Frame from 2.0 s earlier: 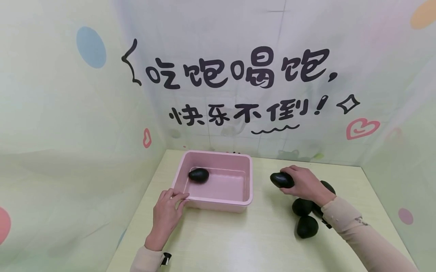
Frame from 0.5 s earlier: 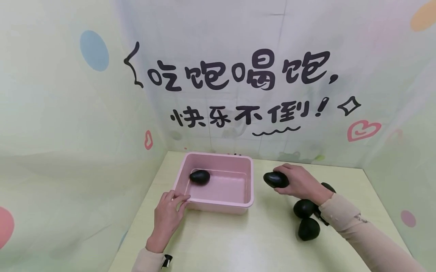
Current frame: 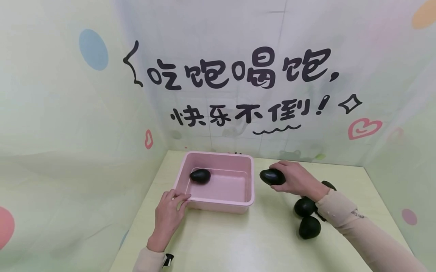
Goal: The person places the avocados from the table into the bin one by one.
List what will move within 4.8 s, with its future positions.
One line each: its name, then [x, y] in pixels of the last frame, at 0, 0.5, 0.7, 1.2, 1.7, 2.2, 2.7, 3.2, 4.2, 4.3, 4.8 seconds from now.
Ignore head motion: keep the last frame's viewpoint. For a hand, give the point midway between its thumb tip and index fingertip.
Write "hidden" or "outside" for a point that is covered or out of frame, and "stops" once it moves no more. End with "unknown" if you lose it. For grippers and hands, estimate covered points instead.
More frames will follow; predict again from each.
dark green avocado: [272, 177] [267, 174] [265, 174] [259, 173] [254, 173] [250, 172] [246, 174] [242, 175] [238, 177] [237, 177] [236, 181]
right hand: [265, 178] [259, 175] [257, 174] [252, 174] [247, 174] [243, 174] [239, 175] [235, 176] [231, 178] stops

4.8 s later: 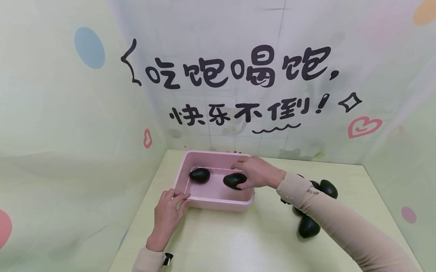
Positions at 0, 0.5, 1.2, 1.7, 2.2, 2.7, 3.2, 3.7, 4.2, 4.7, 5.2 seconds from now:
dark green avocado: [235, 181] [206, 188] stops
right hand: [229, 178] [231, 176] [240, 168] [249, 165] [255, 167] [263, 171] [271, 175] [278, 179] [285, 186] [292, 196] [293, 200]

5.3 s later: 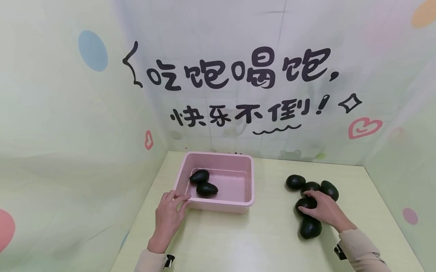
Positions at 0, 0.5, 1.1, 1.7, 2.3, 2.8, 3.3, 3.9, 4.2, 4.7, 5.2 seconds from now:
dark green avocado: [305, 206] [306, 206] [304, 205] [305, 205] [307, 202] [307, 198] [305, 195] [304, 192] [303, 190] [302, 189] [296, 185]
right hand: [294, 201] [297, 203] [295, 204] [295, 204] [298, 202] [297, 198] [296, 194] [296, 192] [295, 191] [293, 188] [287, 186]

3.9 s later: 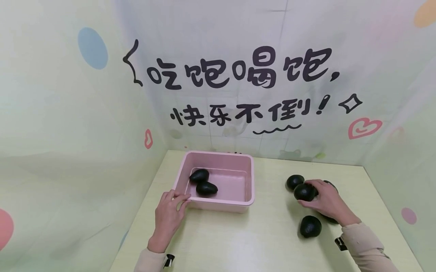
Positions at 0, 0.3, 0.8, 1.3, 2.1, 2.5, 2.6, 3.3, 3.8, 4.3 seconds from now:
dark green avocado: [305, 192] [304, 190] [302, 188] [296, 184] [288, 182] [284, 178] [282, 178] [272, 175] [266, 172] [259, 174]
right hand: [296, 192] [295, 190] [293, 188] [287, 185] [279, 181] [276, 179] [274, 178] [265, 175] [258, 173] [251, 174]

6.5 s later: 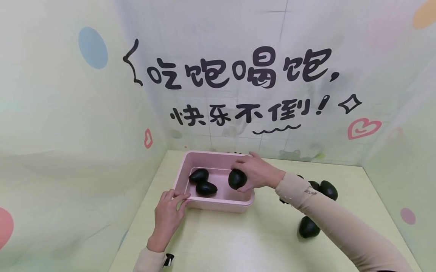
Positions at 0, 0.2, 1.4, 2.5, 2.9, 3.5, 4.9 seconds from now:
dark green avocado: [237, 179] [235, 180] [224, 186] stops
right hand: [229, 181] [227, 182] [228, 179] [235, 174] [240, 172] [248, 172] [271, 173]

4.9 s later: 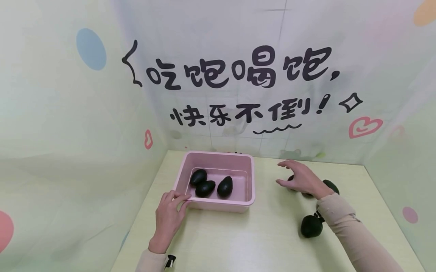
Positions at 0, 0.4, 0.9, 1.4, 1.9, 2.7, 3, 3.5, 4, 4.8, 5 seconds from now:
dark green avocado: [293, 181] [293, 181] [293, 181] [293, 181] [293, 181] [296, 181] [296, 181] [295, 181] [298, 180] [288, 174] [284, 173]
right hand: [271, 173] [275, 174] [279, 175] [282, 174] [284, 175] [286, 179] [285, 180] [285, 181] [287, 179] [279, 174] [275, 173]

